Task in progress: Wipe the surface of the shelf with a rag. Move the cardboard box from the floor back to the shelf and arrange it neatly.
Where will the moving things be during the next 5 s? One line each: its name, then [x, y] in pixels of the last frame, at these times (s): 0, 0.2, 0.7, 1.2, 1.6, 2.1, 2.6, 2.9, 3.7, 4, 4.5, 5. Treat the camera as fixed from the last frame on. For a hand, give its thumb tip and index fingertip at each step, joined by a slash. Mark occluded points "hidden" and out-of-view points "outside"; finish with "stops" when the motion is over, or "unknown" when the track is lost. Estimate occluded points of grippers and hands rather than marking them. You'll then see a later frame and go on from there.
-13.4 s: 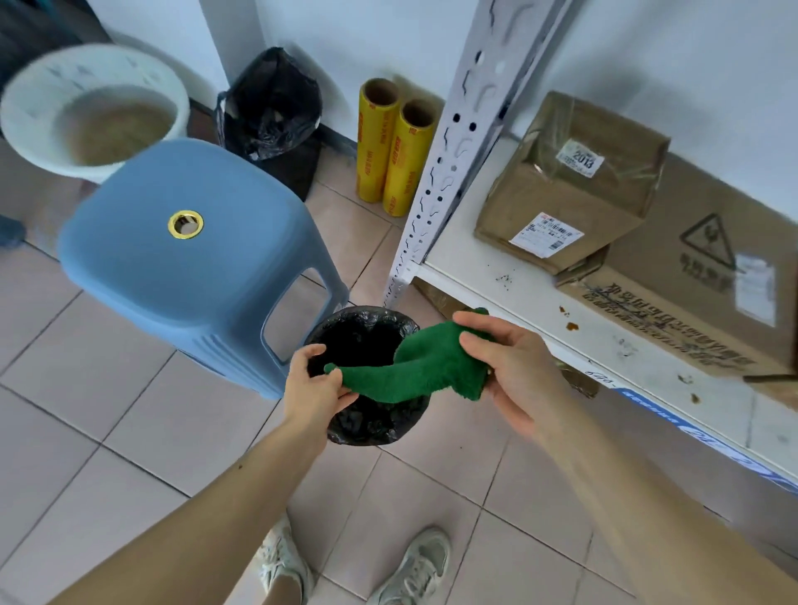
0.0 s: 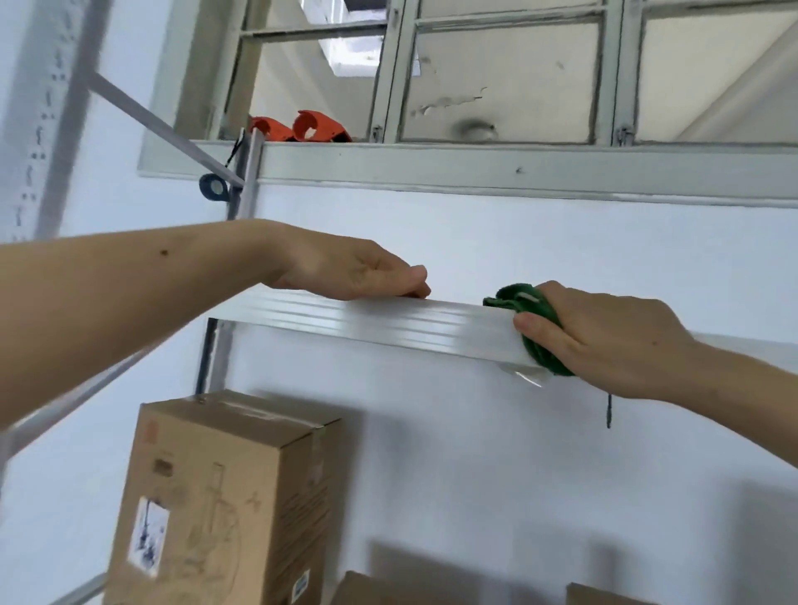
green rag: [530, 322] [408, 307] [55, 331] outside outside outside outside outside outside hidden hidden hidden
left hand: [437, 279]/[421, 305] [303, 279]/[329, 288] outside/[59, 350] outside outside outside outside outside outside unknown
right hand: [517, 309]/[544, 321] [388, 299]/[422, 305] [17, 334]/[44, 319] outside outside outside outside outside outside unknown

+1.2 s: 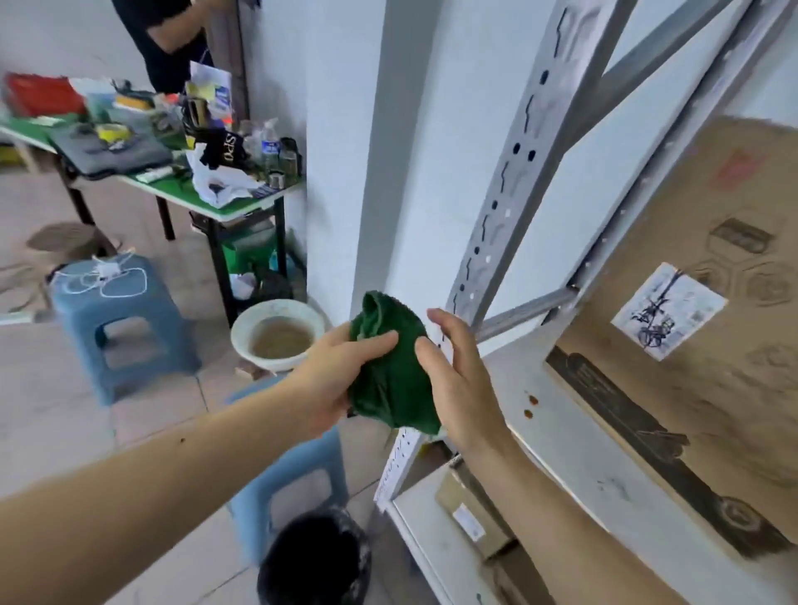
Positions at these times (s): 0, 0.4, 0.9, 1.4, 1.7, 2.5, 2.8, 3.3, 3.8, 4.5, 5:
green rag: [390, 365] [280, 432] [264, 423] [274, 431] [280, 425] [280, 425] hidden hidden hidden hidden hidden
left hand: [397, 334]/[404, 330] [277, 409]/[285, 410] [255, 421]/[258, 414] [264, 443]/[268, 421] [276, 435]/[271, 425] outside outside unknown
right hand: [416, 337]/[417, 306] [304, 425]/[300, 432] [273, 431]/[276, 425] [276, 457]/[292, 442] [299, 471]/[313, 470] outside outside unknown

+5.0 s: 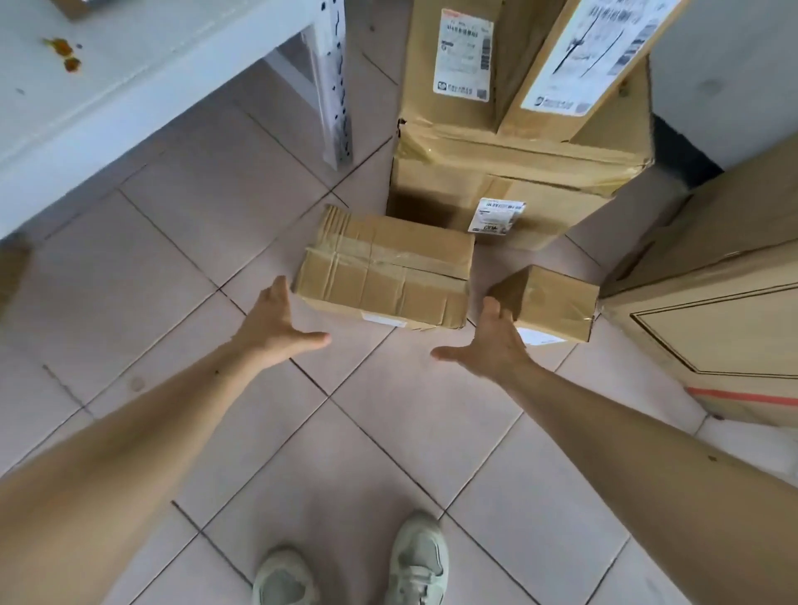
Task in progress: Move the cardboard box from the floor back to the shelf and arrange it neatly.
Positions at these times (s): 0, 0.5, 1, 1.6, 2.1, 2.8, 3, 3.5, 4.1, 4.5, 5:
medium creased cardboard box: [385, 269] [385, 267] [383, 275] [300, 45] hidden hidden hidden hidden hidden hidden hidden
left hand: [331, 337]/[285, 280] [334, 335]/[313, 279] [325, 345]/[319, 295] [15, 280]/outside unknown
right hand: [430, 353]/[481, 312] [416, 331]/[469, 285] [418, 327]/[469, 272] [539, 102]/[604, 16] unknown

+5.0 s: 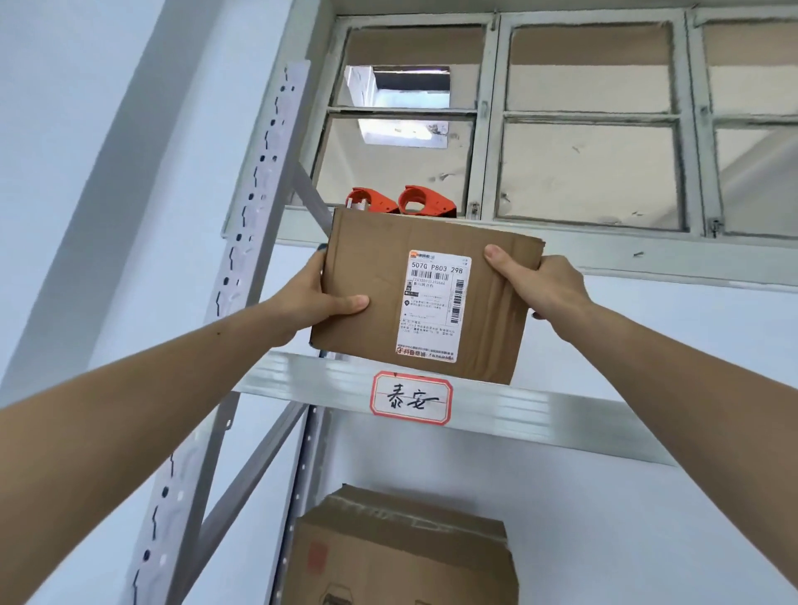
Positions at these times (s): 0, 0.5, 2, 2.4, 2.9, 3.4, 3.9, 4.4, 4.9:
medium creased cardboard box: [426, 296] [418, 306] [401, 295] hidden hidden hidden hidden hidden hidden
left hand: [368, 300]/[347, 256] [361, 348]/[343, 287] [554, 360]/[521, 330] outside unknown
right hand: [490, 241]/[506, 268] [467, 317]/[495, 299] [714, 397]/[743, 390] outside unknown

